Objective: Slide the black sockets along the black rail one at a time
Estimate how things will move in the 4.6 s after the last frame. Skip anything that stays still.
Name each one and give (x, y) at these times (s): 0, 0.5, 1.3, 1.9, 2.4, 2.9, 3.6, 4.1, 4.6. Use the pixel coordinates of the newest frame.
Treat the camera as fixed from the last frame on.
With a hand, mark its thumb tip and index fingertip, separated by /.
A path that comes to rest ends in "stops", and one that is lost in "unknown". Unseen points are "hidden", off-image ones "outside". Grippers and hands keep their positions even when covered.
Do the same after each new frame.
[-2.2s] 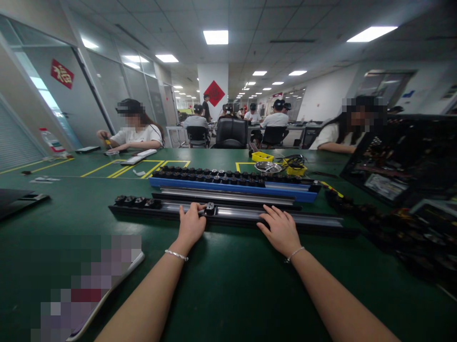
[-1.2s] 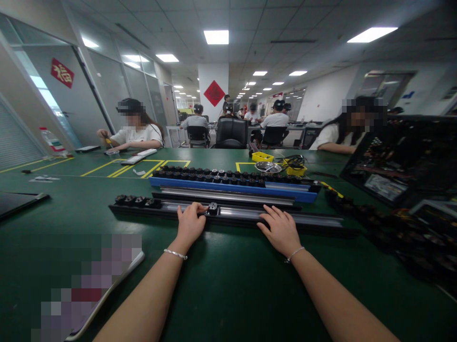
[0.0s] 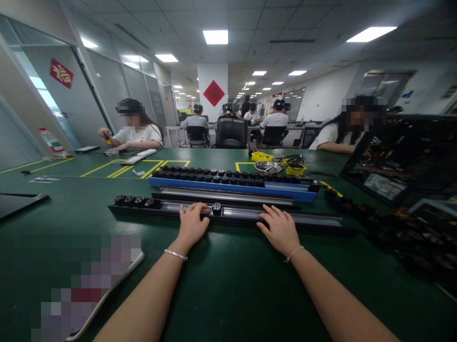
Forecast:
black socket: (217, 209) (220, 210) (224, 209) (225, 210) (227, 210) (229, 210) (233, 210) (235, 210) (237, 210)
left hand: (204, 218)/(209, 211) (206, 220)/(213, 213) (209, 223)/(218, 214) (212, 224)/(219, 214) (213, 225)/(222, 215) (217, 228)/(225, 215) (220, 232)/(228, 216) stops
right hand: (259, 222)/(259, 218) (259, 223)/(259, 218) (259, 223)/(259, 218) (259, 223)/(259, 217) (259, 224)/(259, 217) (259, 224)/(259, 215) (243, 228)/(236, 211) (241, 229)/(230, 211) (240, 229)/(232, 213)

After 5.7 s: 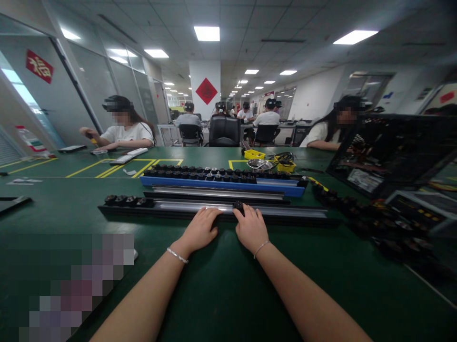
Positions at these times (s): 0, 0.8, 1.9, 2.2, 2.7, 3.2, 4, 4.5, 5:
black socket: (238, 206) (241, 206) (248, 207) (250, 207) (252, 207) (257, 207) (260, 207) (263, 206) (266, 206)
right hand: (240, 222)/(233, 210) (242, 221)/(237, 211) (247, 221)/(241, 208) (247, 221)/(243, 208) (242, 215)/(246, 209) (252, 210)/(255, 198) (259, 208)/(261, 199) (259, 207)/(264, 199) (264, 208)/(267, 199)

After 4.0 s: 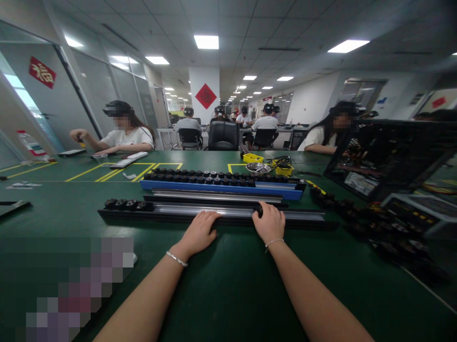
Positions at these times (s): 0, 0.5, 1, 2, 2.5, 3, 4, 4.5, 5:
black socket: (259, 210) (261, 210) (265, 210) (272, 210) (276, 210) (280, 211) (286, 210) (288, 210) (290, 209)
right hand: (258, 212)/(259, 203) (258, 211)/(262, 202) (263, 211)/(266, 202) (270, 212)/(273, 202) (273, 212)/(279, 204) (277, 212)/(282, 204) (283, 212)/(287, 204) (285, 212)/(289, 204) (288, 212)/(292, 204)

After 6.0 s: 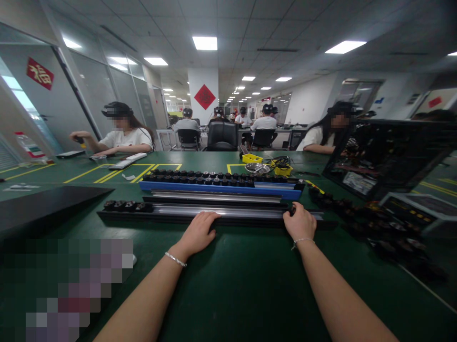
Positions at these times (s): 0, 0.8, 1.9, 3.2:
black socket: (292, 211) (296, 211) (302, 212) (308, 211)
right hand: (289, 212)/(293, 204) (293, 213)/(297, 204) (299, 212)/(304, 206) (304, 213)/(309, 207)

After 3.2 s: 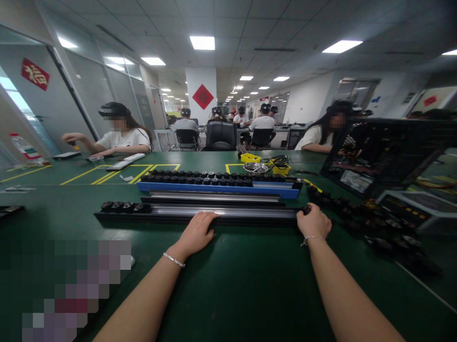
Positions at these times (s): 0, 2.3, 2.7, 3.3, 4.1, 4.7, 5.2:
black socket: (306, 210) hidden hidden (319, 211) (325, 210) (327, 210) (329, 212)

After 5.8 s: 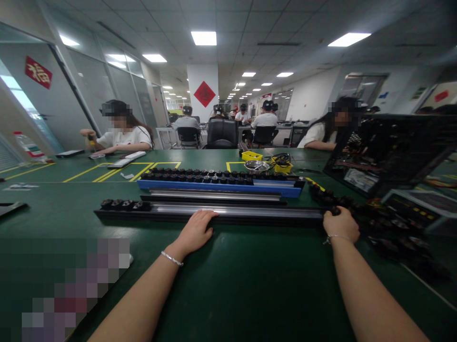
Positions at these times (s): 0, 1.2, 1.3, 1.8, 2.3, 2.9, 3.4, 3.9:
black socket: (335, 212) (351, 214) (348, 213) hidden hidden hidden hidden hidden
left hand: (209, 229)/(219, 215) (209, 228)/(218, 215) (209, 228)/(218, 215) (209, 229)/(218, 215) (200, 216)/(202, 204) (143, 206)/(134, 208) (148, 206)/(139, 211) (152, 206)/(145, 208)
right hand: (327, 211)/(335, 208) (341, 212)/(350, 210) (341, 211)/(348, 209) (346, 211)/(344, 204) (344, 215)/(342, 205) (300, 205)/(298, 196) (282, 211)/(278, 204) (282, 211)/(277, 204)

